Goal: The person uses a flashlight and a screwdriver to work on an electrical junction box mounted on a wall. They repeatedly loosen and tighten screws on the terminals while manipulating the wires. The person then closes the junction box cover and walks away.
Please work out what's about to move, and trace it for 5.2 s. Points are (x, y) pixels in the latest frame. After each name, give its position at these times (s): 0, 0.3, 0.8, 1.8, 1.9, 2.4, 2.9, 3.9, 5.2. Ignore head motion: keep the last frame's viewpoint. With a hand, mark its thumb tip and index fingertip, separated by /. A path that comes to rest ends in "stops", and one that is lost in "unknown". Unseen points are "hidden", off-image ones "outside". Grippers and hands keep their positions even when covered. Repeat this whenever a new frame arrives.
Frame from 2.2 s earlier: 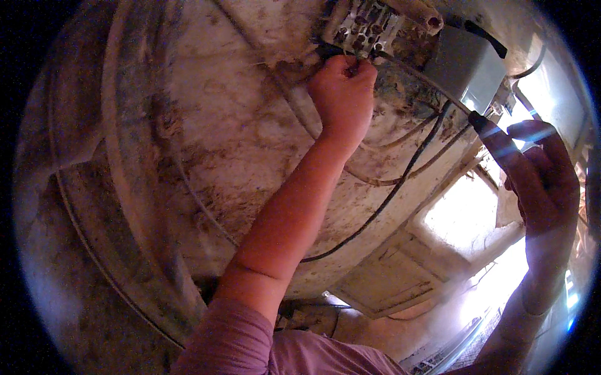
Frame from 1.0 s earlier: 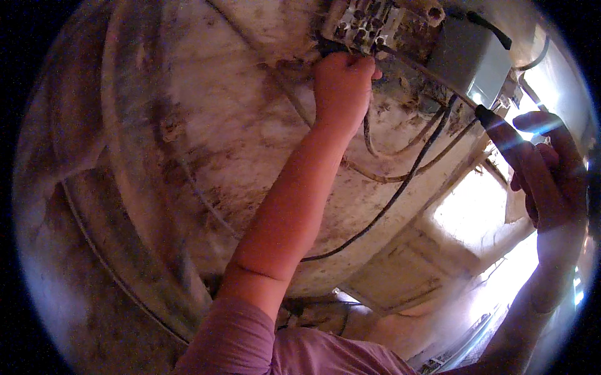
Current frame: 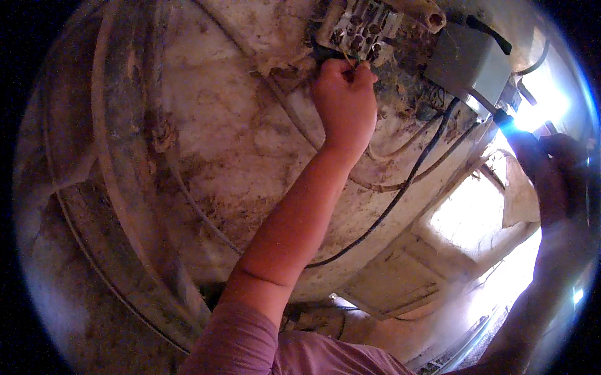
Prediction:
long screwdriver with orange and black handle: (496, 113) (484, 125) (480, 121) (482, 118) (479, 119) (478, 122) hidden hidden hidden
right hand: (527, 165)/(535, 146) (527, 172)/(534, 150) (522, 172)/(524, 138) (523, 173)/(527, 142) (523, 173)/(525, 141) (519, 175)/(523, 148) unknown

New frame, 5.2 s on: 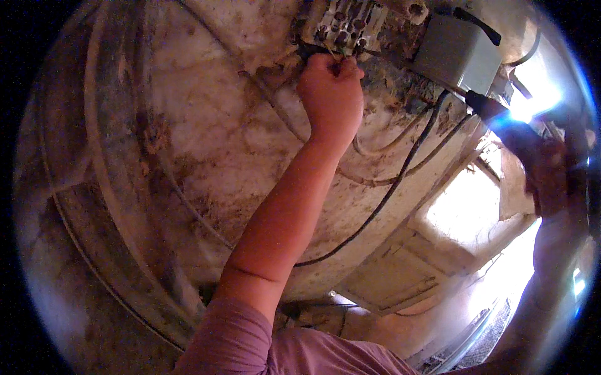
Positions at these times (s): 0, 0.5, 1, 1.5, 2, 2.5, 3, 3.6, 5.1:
long screwdriver with orange and black handle: hidden hidden (467, 102) (460, 103) (462, 108) (474, 106) (462, 115) (467, 107) (462, 102)

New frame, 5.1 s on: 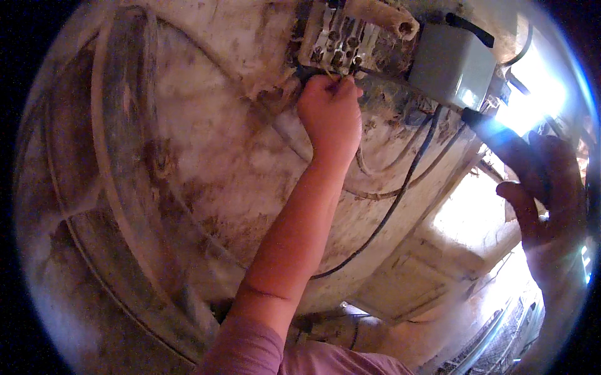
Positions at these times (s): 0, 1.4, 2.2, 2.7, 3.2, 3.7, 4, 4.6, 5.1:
long screwdriver with orange and black handle: (465, 113) (476, 130) (454, 122) (465, 119) (470, 118) (460, 137) (459, 137) (455, 145) (450, 138)
grey cable with red and yellow wire ends: (367, 172) (378, 172) (357, 171) (368, 171) (366, 170) (365, 170) (350, 173) stops
left hand: (350, 81)/(348, 85) (352, 82)/(349, 83) (350, 81)/(347, 84) (352, 82)/(348, 84) (351, 82)/(347, 84) (352, 82)/(347, 84) (348, 91)/(333, 85) (442, 139)/(470, 149) (444, 138)/(473, 142)
right hand: (515, 195)/(527, 137) (526, 169)/(517, 152) (526, 166)/(509, 147) (509, 179)/(503, 136) (513, 166)/(509, 136) (480, 157)/(481, 166) (510, 153)/(491, 153) (480, 196)/(477, 156) (477, 176)/(480, 152)

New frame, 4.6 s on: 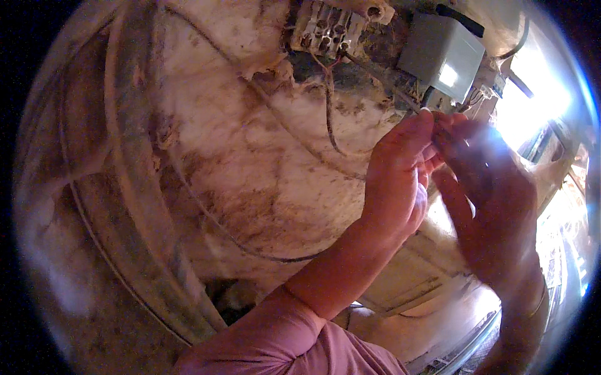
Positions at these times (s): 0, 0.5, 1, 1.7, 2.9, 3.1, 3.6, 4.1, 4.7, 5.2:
long screwdriver with orange and black handle: (427, 120) (422, 113) (415, 112) (415, 110) (408, 117) (413, 123) (404, 118) (405, 116) (404, 115) (423, 128)
left hand: (415, 115)/(443, 124) (415, 113)/(446, 118) (406, 111)/(439, 117) (411, 109)/(440, 120) (406, 120)/(432, 132) (409, 122)/(439, 140) (396, 116)/(424, 125) (396, 113)/(422, 124) (394, 115)/(420, 121) (382, 136)/(396, 129)
right hand: (454, 169)/(451, 131) (449, 148)/(453, 127) (464, 152)/(461, 145) (464, 178)/(452, 142) (451, 182)/(451, 171) (454, 191)/(455, 180) (447, 181)/(444, 159) (452, 176)/(444, 157) (446, 174)/(442, 156) (456, 177)/(447, 155)

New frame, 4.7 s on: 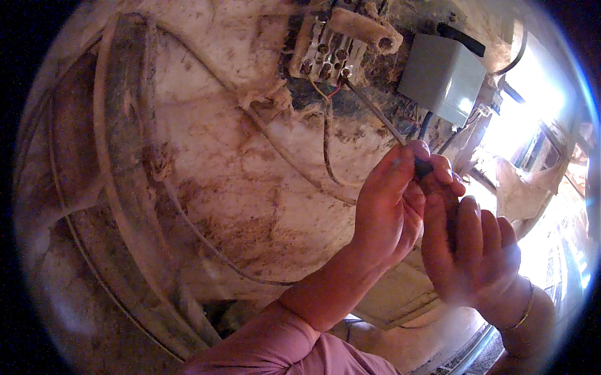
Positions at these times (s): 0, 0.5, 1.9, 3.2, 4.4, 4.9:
long screwdriver with orange and black handle: (410, 151) (428, 162) (411, 255) outside hidden hidden
dusty black switch box cover: hidden hidden hidden hidden (266, 349) (310, 360)
left hand: (400, 150)/(426, 156) (387, 169)/(401, 161) (317, 142)/(313, 138) outside outside (300, 374)/(284, 362)
right hand: (450, 210)/(447, 194) (459, 211)/(452, 192) (424, 278)/(431, 277) outside (270, 345)/(265, 345) (324, 343)/(305, 358)

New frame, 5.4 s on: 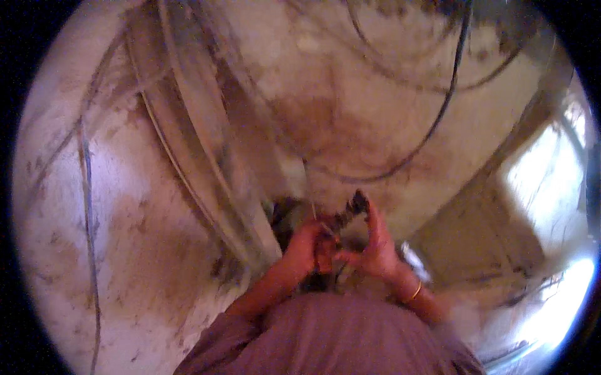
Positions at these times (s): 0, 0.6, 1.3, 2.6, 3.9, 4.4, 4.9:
long screwdriver with orange and black handle: (317, 230) (292, 167) (304, 209) outside outside outside (277, 62)
dusty black switch box cover: (346, 217) (317, 189) outside outside outside outside outside
left hand: (323, 223)/(331, 220) (302, 169)/(304, 172) (318, 214)/(318, 220) outside outside outside (304, 55)/(302, 57)
right hand: (338, 254)/(367, 197) (313, 221)/(334, 165) outside outside outside outside outside

